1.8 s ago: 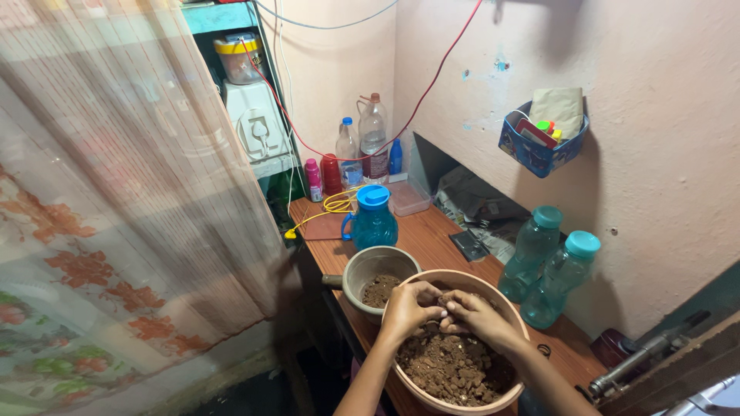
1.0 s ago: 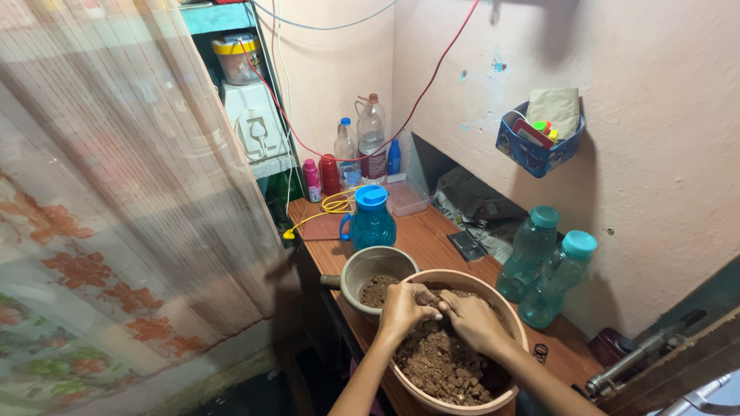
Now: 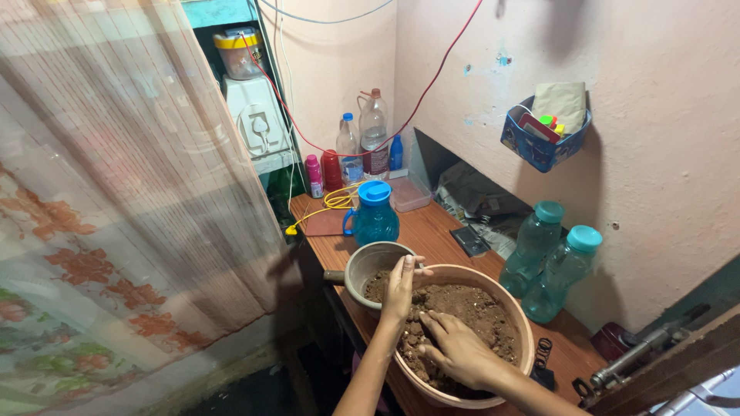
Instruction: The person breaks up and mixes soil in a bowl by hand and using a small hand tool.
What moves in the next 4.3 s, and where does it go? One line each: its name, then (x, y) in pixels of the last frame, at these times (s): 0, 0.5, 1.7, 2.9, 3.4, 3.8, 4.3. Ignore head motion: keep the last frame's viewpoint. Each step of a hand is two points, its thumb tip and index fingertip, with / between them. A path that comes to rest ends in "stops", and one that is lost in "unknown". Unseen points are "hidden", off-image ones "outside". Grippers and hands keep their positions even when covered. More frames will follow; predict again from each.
right hand: (420, 347)/(424, 312) (441, 307)/(456, 292) (490, 304)/(469, 287) (482, 313)/(468, 304) (488, 314)/(487, 308) (473, 326)/(473, 324) (466, 369)/(499, 328)

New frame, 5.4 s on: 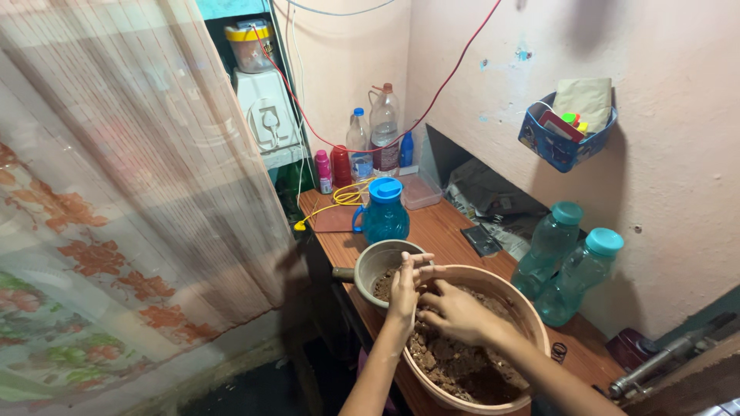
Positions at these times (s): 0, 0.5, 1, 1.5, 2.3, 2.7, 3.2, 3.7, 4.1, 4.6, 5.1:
left hand: (402, 253)/(430, 256) (405, 252)/(432, 258) (426, 259)/(445, 269) (451, 278)/(443, 295) (431, 271)/(443, 279) (441, 282)/(462, 284) (447, 283)/(467, 287) (440, 282)/(466, 286) (438, 284)/(460, 279) stops
right hand: (424, 316)/(420, 300) (437, 380)/(425, 361) (481, 374)/(471, 356) (481, 382)/(495, 309) (472, 305)/(481, 285) (491, 294)/(473, 284) (495, 288)/(480, 282) (493, 288)/(477, 279) (490, 287)/(476, 276) (486, 295)/(474, 286) (493, 291)/(480, 277)

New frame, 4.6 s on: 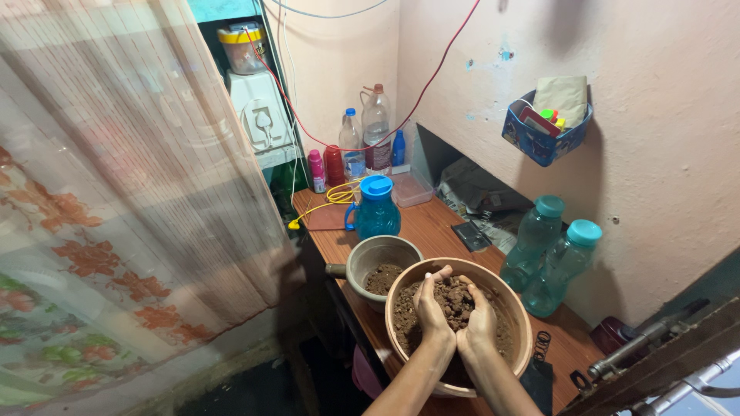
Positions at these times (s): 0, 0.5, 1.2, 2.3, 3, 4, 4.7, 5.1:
large peach plastic pot of soil: (459, 327) (459, 327) (459, 327) (459, 327) (459, 327) (457, 326) (484, 295) (492, 294)
left hand: (429, 276)/(447, 272) (428, 273)/(449, 267) (421, 264)/(441, 258) (376, 249)/(391, 254) (375, 237)/(396, 255) (397, 310)/(412, 278) (432, 280)/(445, 261) (455, 266)/(462, 251)
right hand: (473, 287)/(461, 278) (479, 283)/(467, 270) (471, 270)/(459, 260) (416, 279)/(410, 268) (386, 250)/(396, 251) (482, 294)/(487, 278) (496, 261)/(491, 252) (498, 271)/(490, 258)

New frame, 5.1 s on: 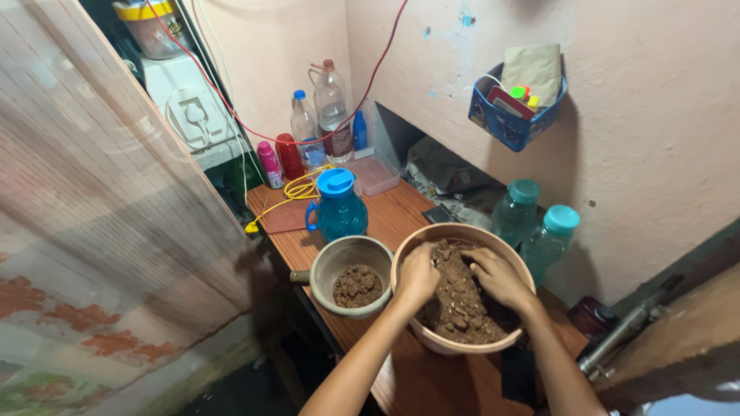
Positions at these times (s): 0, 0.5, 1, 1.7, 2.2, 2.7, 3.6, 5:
left hand: (426, 265)/(432, 247) (431, 246)/(435, 240) (435, 250)/(434, 240) (438, 248)/(434, 242) (432, 246)/(429, 240) (432, 250)/(427, 235) (433, 249)/(429, 240) (432, 253)/(452, 254)
right hand: (471, 265)/(462, 251) (458, 254)/(453, 243) (439, 247)/(442, 241) (441, 243)/(439, 236) (454, 231)/(447, 230) (439, 246)/(438, 244) (442, 245)/(439, 241) (470, 268)/(459, 257)

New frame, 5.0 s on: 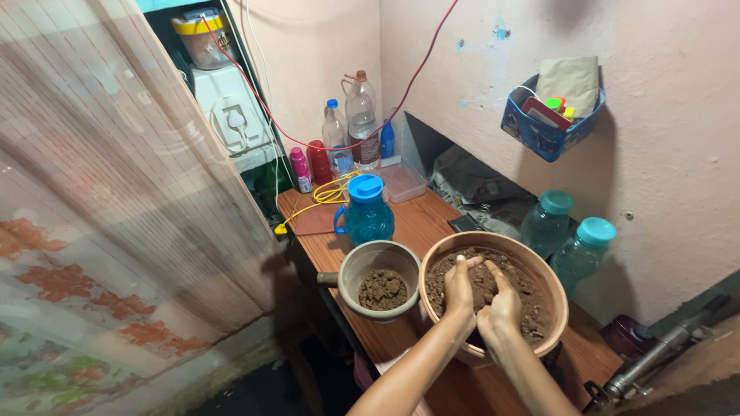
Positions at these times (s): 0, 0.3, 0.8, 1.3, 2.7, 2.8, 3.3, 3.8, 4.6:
left hand: (461, 257)/(481, 259) (457, 255)/(477, 254) (450, 252)/(471, 249) (417, 237)/(442, 232) (350, 249)/(371, 255) (350, 246)/(371, 251) (367, 244)/(389, 238) (435, 251)/(457, 260) (446, 257)/(467, 259)
right hand: (499, 274)/(488, 263) (497, 267)/(488, 255) (496, 264)/(483, 252) (471, 248)/(457, 236) (397, 263)/(392, 260) (396, 261)/(390, 258) (438, 255)/(420, 243) (501, 250)/(487, 251) (483, 263)/(467, 259)

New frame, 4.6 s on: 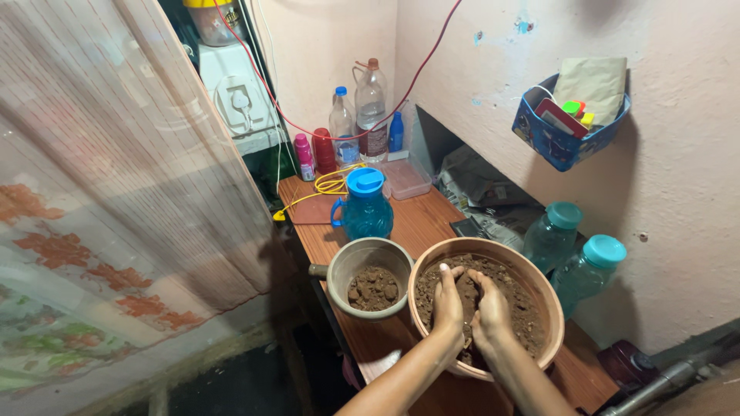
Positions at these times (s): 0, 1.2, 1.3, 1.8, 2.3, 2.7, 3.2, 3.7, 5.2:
left hand: (442, 267)/(465, 270) (451, 263)/(473, 257) (446, 263)/(474, 258) (448, 266)/(469, 255) (453, 267)/(470, 258) (435, 256)/(455, 246) (365, 252)/(380, 245) (363, 256)/(375, 267) (435, 252)/(449, 253)
right hand: (482, 276)/(466, 269) (487, 272)/(478, 258) (491, 275)/(479, 260) (489, 271)/(478, 260) (493, 275)/(481, 263) (480, 263)/(467, 249) (401, 261)/(392, 251) (401, 276)/(382, 274) (473, 366)/(501, 325)

